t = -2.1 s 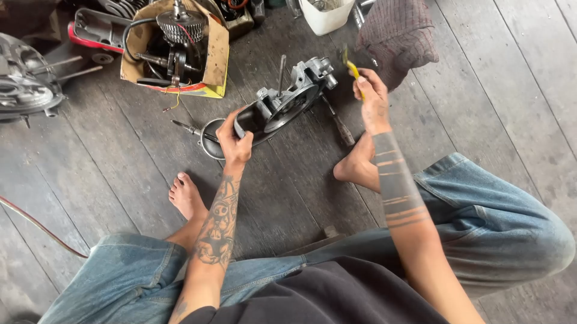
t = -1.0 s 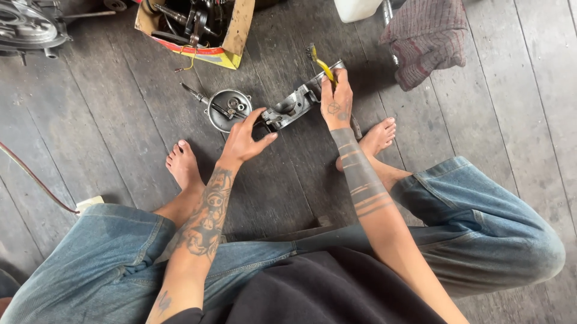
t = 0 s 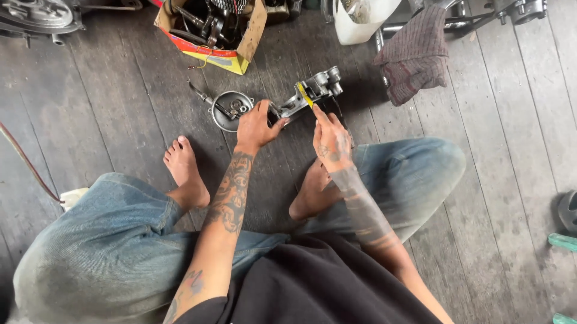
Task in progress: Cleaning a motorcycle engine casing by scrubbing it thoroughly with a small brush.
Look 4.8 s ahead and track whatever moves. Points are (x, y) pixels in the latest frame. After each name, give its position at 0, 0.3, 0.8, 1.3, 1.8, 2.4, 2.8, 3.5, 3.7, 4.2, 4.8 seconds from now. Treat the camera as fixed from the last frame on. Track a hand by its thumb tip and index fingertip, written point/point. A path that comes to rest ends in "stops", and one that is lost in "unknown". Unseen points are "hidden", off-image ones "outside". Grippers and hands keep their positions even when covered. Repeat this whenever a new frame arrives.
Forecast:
small yellow-handled brush: (308, 101) (305, 97) (310, 108) (310, 97) (311, 111) (308, 100) (318, 106) (326, 97) (325, 85) (342, 81) (338, 85)
right hand: (319, 124)/(313, 108) (319, 123)/(312, 106) (321, 133)/(314, 112) (320, 124)/(315, 105) (323, 138)/(316, 118) (322, 130)/(315, 110) (330, 132)/(324, 114) (339, 121)/(332, 105) (340, 108)/(332, 93) (355, 100)/(348, 88) (348, 108)/(343, 90)

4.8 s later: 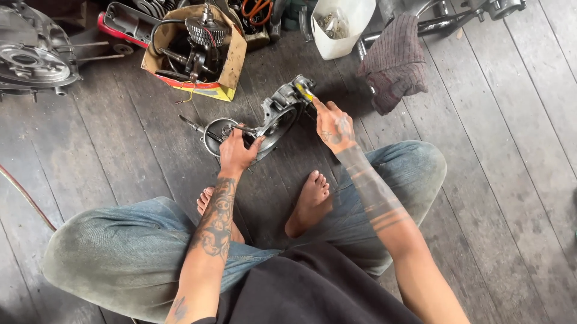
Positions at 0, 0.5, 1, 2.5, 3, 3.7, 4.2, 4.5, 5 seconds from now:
small yellow-handled brush: (308, 96) (322, 84) (329, 94) (323, 92) (321, 91) (320, 94) (321, 93) (321, 90) (317, 93)
left hand: (262, 139)/(244, 128) (272, 147)/(253, 131) stops
right hand: (321, 116)/(314, 100) (331, 102)/(327, 88) (339, 109)/(333, 96) (333, 111)/(327, 97) (331, 110)/(326, 96) (331, 114)/(326, 101) (332, 114)/(326, 98) (332, 108)/(327, 94) (327, 115)/(322, 99)

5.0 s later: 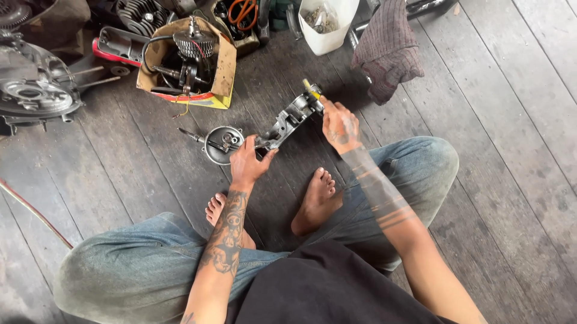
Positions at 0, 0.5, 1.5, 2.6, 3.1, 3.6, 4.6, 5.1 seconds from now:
small yellow-handled brush: (316, 94) (317, 93) (332, 117) (334, 117) (334, 111) (325, 111) (326, 112) (326, 106)
right hand: (328, 115)/(321, 99) (329, 114)/(322, 96) (339, 131)/(337, 125) (341, 143)/(341, 121) (340, 137)/(340, 114) (332, 137)/(330, 115) (332, 139)/(330, 116) (332, 131)/(330, 110)

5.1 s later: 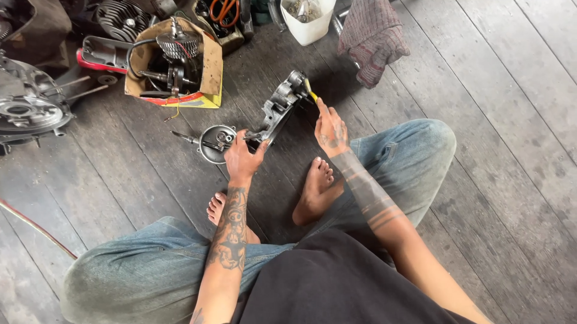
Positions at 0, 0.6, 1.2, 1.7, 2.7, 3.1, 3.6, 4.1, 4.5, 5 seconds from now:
small yellow-handled brush: (314, 95) (315, 96) (312, 100) (309, 97) (314, 90) (323, 76) (308, 80) (312, 82) (316, 86) (315, 80)
right hand: (322, 120)/(318, 99) (324, 120)/(321, 100) (321, 125)/(317, 107) (317, 119)/(314, 100) (320, 91)/(323, 89) (327, 80)/(332, 77) (311, 80)/(315, 75) (315, 77)/(319, 72) (321, 86)/(328, 81) (320, 80)/(326, 76)

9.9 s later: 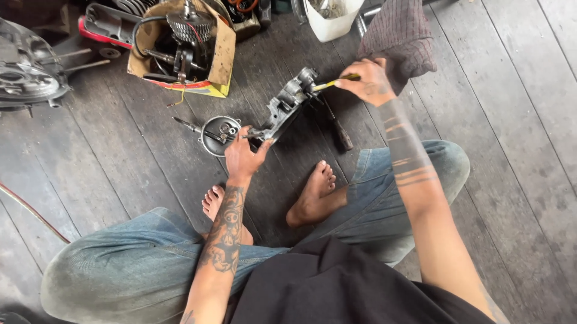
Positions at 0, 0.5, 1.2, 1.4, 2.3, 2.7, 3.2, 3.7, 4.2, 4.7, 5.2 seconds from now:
small yellow-handled brush: (333, 83) (329, 80) (318, 86) (342, 59) (312, 86) (314, 90) (312, 88) (313, 84) (312, 82) (313, 87) (314, 87)
right hand: (339, 83)/(343, 79) (336, 78)/(343, 75) (324, 79)/(332, 78) (349, 71)/(352, 71) (326, 103)/(315, 89) (328, 105)/(315, 90) (329, 106)/(316, 91) (328, 104)/(316, 88) stops

